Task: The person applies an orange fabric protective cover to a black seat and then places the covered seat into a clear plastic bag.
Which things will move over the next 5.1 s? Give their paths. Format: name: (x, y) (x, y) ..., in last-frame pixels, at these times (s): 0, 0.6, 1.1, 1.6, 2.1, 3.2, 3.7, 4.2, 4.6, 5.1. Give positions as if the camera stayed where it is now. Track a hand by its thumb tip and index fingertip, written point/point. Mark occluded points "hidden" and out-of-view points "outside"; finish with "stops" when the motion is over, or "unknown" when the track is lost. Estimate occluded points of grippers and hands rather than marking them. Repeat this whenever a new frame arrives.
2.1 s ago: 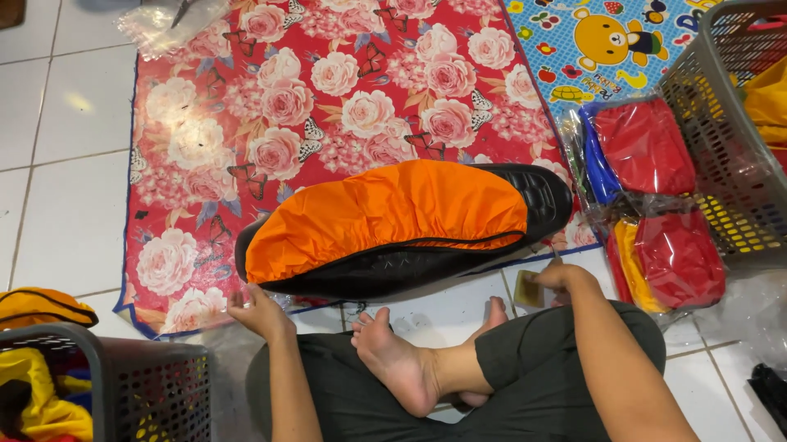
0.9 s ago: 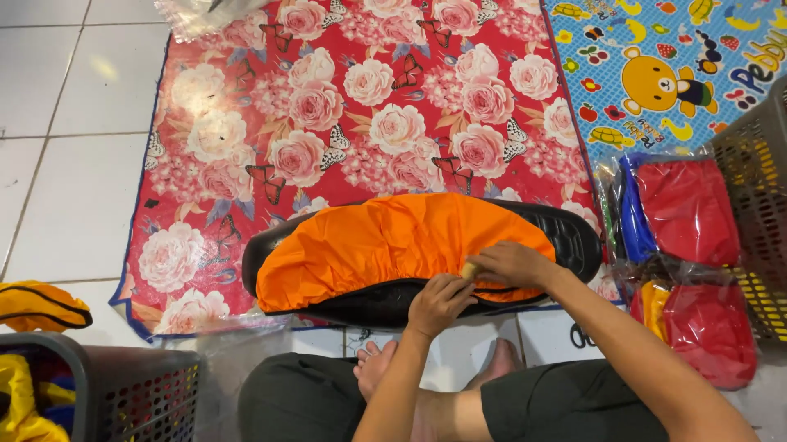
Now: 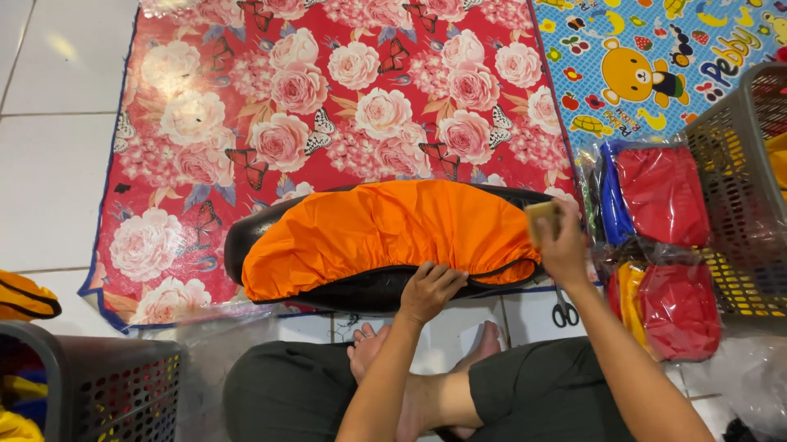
orange fabric seat cover: (392, 231) (397, 227) (393, 232) (394, 231) (400, 231) (396, 228) (394, 224) (386, 222) (368, 222) (384, 223)
small yellowish tape roll: (542, 221) (462, 246) (500, 199) (504, 172) (469, 168) (398, 262) (384, 231) (406, 176) (453, 183) (547, 246)
left hand: (467, 277)/(460, 280) (446, 273)/(453, 270) (444, 275)/(450, 269) (437, 274)/(449, 269) (447, 291)/(453, 266) (396, 276)/(402, 269) (387, 273)/(394, 265) (383, 267)/(382, 260) (356, 270)/(357, 259) (300, 289)/(307, 280)
right hand: (535, 223)/(547, 206) (468, 247)/(471, 227) (496, 203)/(501, 183) (495, 180)/(504, 165) (465, 176)/(469, 163) (410, 260)/(400, 243) (400, 238)/(395, 211) (413, 182)/(417, 160) (465, 200)/(454, 173) (537, 255)/(553, 239)

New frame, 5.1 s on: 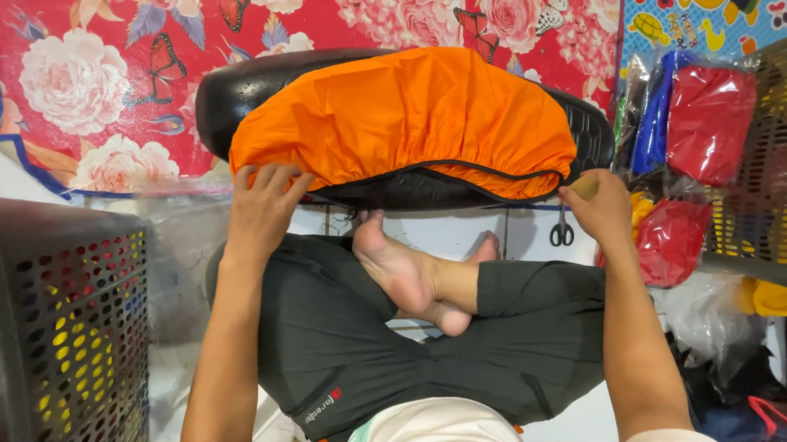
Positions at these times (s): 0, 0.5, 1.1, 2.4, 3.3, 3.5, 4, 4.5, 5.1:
orange fabric seat cover: (406, 117) (412, 120) (436, 108) (448, 106) (442, 110) (443, 110) (440, 107) (455, 109) (460, 111)
small yellowish tape roll: (583, 187) (580, 179) (612, 169) (422, 238) stops
left hand: (299, 182)/(310, 175) (262, 167)/(272, 156) (284, 162)/(266, 141) (319, 145)/(331, 102) (359, 142)/(370, 132) (348, 168)/(371, 143) (345, 157)/(361, 162) (393, 123)/(406, 116) (387, 169)/(394, 142)
right hand: (562, 191)/(584, 177) (560, 182)/(576, 176) (592, 167)/(608, 158) (399, 172)/(406, 161) (405, 151)/(406, 155) (415, 158)/(413, 163) (404, 182)/(402, 184) (410, 151)/(409, 148) (430, 149)/(439, 132)

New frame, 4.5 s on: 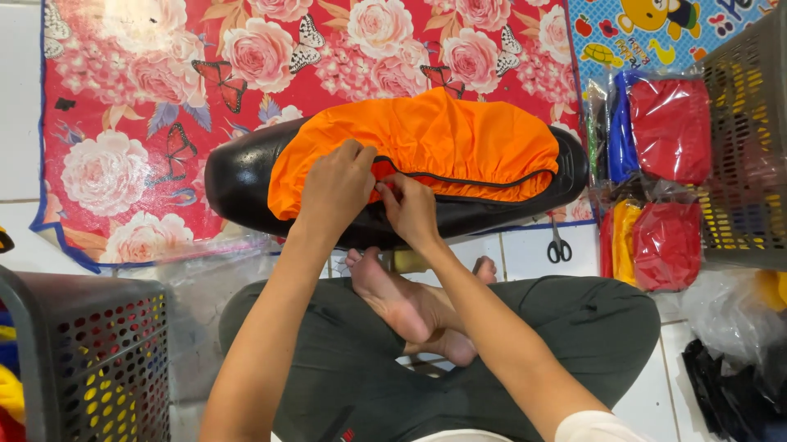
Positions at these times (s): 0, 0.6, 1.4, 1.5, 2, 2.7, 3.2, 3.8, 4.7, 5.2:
orange fabric seat cover: (416, 145) (423, 145) (435, 157) (432, 160) (414, 152) (425, 157) (423, 159) (412, 159) (412, 156) (429, 158)
left hand: (360, 166)/(370, 159) (365, 207)/(367, 183) (328, 234)/(346, 206) (313, 229)/(329, 202) (264, 190)/(246, 173) (286, 210)/(274, 192) (305, 223)/(280, 190) (337, 203)/(340, 197) (355, 204)/(356, 201) (361, 221)/(371, 198)
right hand: (383, 188)/(382, 185) (403, 183)/(409, 166) (545, 213)/(556, 204) (549, 205)/(565, 201) (572, 188)/(577, 178) (579, 183)/(589, 176) (572, 199)/(580, 187) (367, 244)/(370, 231) (396, 202)/(397, 185) (504, 213)/(510, 200)

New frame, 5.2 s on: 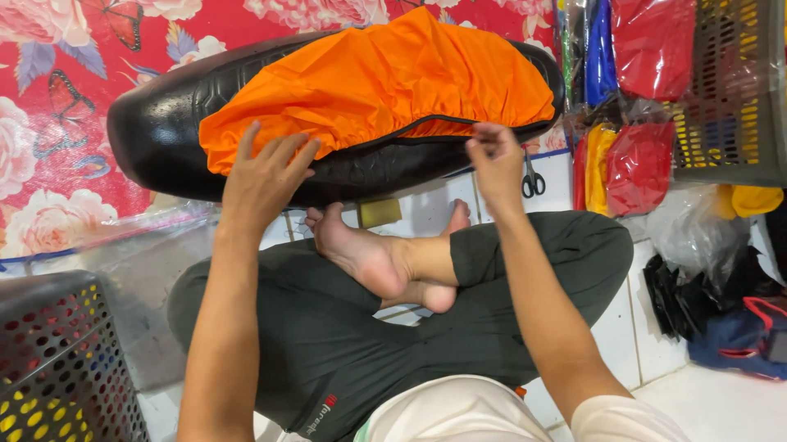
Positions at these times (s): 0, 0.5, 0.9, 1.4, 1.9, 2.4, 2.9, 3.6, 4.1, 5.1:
orange fabric seat cover: (381, 83) (398, 89) (397, 83) (384, 76) (384, 86) (389, 91) (390, 94) (376, 88) (368, 86) (349, 94)
left hand: (310, 166)/(317, 138) (238, 155)/(213, 117) (233, 140)/(202, 128) (216, 142)/(181, 133) (198, 162)/(195, 149) (208, 166)/(205, 147) (216, 150)/(206, 141) (378, 100)/(368, 58) (268, 93)/(240, 60) (244, 119)/(217, 84)
right hand: (472, 144)/(477, 128) (558, 135)/(564, 125) (561, 125)/(563, 120) (543, 118)/(546, 115) (562, 122)/(560, 119) (544, 143)/(549, 134) (552, 125)/(554, 122) (467, 75)/(487, 36) (469, 72)/(475, 38) (484, 93)/(491, 58)

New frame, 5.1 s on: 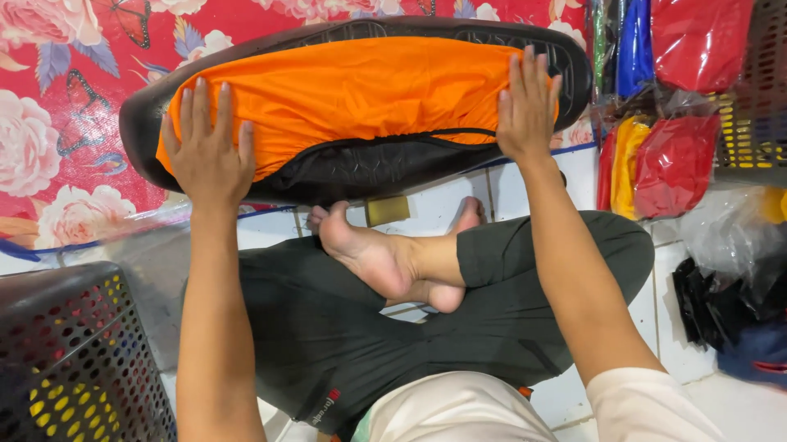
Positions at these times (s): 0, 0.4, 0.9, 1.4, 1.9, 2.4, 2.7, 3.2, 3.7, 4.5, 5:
orange fabric seat cover: (357, 96) (354, 88) (358, 84) (361, 84) (365, 84) (387, 95) (377, 90) (365, 82) (354, 92) (348, 106) (345, 112)
small yellowish tape roll: (387, 210) (387, 210) (387, 210) (387, 210) (387, 210) (387, 210) (387, 210) (387, 210) (396, 215) (522, 102) (417, 111)
left hand: (252, 120)/(227, 86) (235, 101)/(222, 82) (290, 160)/(282, 145) (290, 156)/(292, 138) (327, 121)/(312, 81) (312, 89)/(282, 58) (311, 85)/(282, 56) (284, 140)/(273, 116) (243, 141)/(209, 124) (333, 131)/(302, 95) (268, 114)/(249, 92)
right hand: (500, 94)/(510, 57) (535, 91)/(548, 59) (490, 148)/(496, 123) (500, 143)/(500, 137) (496, 92)/(518, 66) (498, 100)/(514, 64) (559, 105)/(570, 74) (420, 190)/(413, 186) (404, 214)/(413, 213) (530, 94)/(538, 72) (437, 105)/(450, 71)

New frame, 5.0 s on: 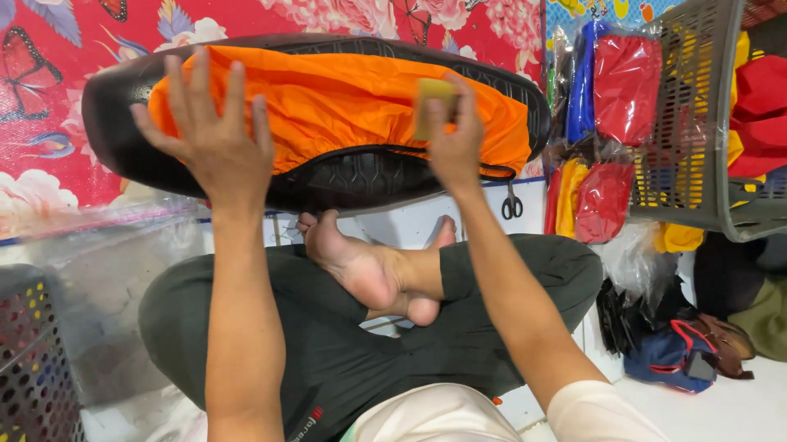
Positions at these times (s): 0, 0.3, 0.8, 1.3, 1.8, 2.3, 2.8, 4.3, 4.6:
orange fabric seat cover: (344, 104) (338, 105) (323, 103) (338, 104) (350, 103) (352, 97) (344, 104) (376, 102) (380, 94)
small yellowish tape roll: (434, 108) (180, 126) (352, 79) (544, 185) (489, 226) stops
left hand: (262, 96)/(244, 70) (203, 129)/(180, 83) (212, 117)/(184, 76) (204, 117)/(181, 86) (326, 177)/(332, 147) (292, 151)/(304, 137) (271, 142)/(277, 136) (280, 156)/(285, 137) (300, 142)/(315, 124)
right hand: (433, 109)/(447, 78) (214, 137)/(190, 92) (384, 71)/(384, 42) (546, 175)/(561, 173) (496, 178)/(502, 172) (499, 165)/(502, 157) (499, 161)/(501, 156) (514, 165)/(520, 157) (512, 166)/(520, 157)

